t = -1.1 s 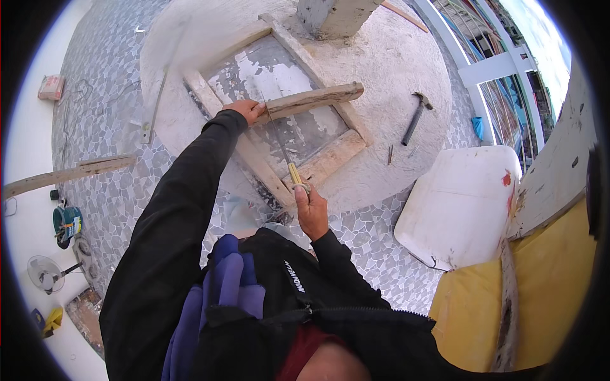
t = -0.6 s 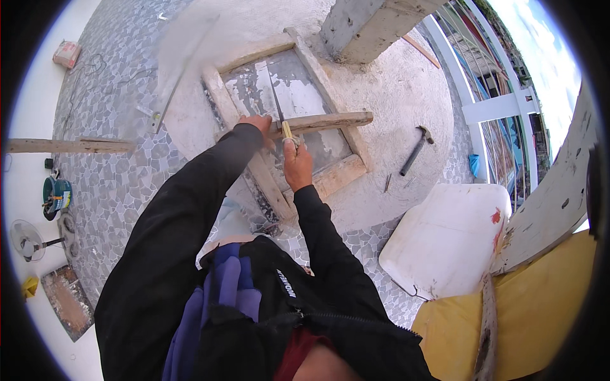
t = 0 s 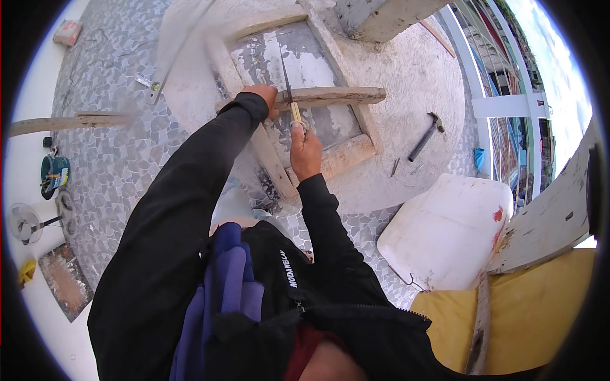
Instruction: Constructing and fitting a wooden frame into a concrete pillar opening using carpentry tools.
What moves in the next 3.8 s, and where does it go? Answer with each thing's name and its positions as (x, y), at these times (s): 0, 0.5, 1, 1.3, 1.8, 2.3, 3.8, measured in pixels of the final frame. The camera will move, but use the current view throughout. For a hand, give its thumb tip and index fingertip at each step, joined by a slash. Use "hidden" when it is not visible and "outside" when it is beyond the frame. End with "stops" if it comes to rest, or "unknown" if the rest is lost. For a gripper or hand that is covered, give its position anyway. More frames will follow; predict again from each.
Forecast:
hand saw with yellow handle: (292, 100) (307, 158) (296, 130) (290, 93) (296, 133) (304, 163) hidden
right hand: (297, 128)/(298, 125) (310, 181)/(306, 177) (305, 163)/(305, 157) (297, 120)/(300, 123) (302, 159)/(304, 149) (309, 192)/(312, 177) (318, 153)/(325, 147)

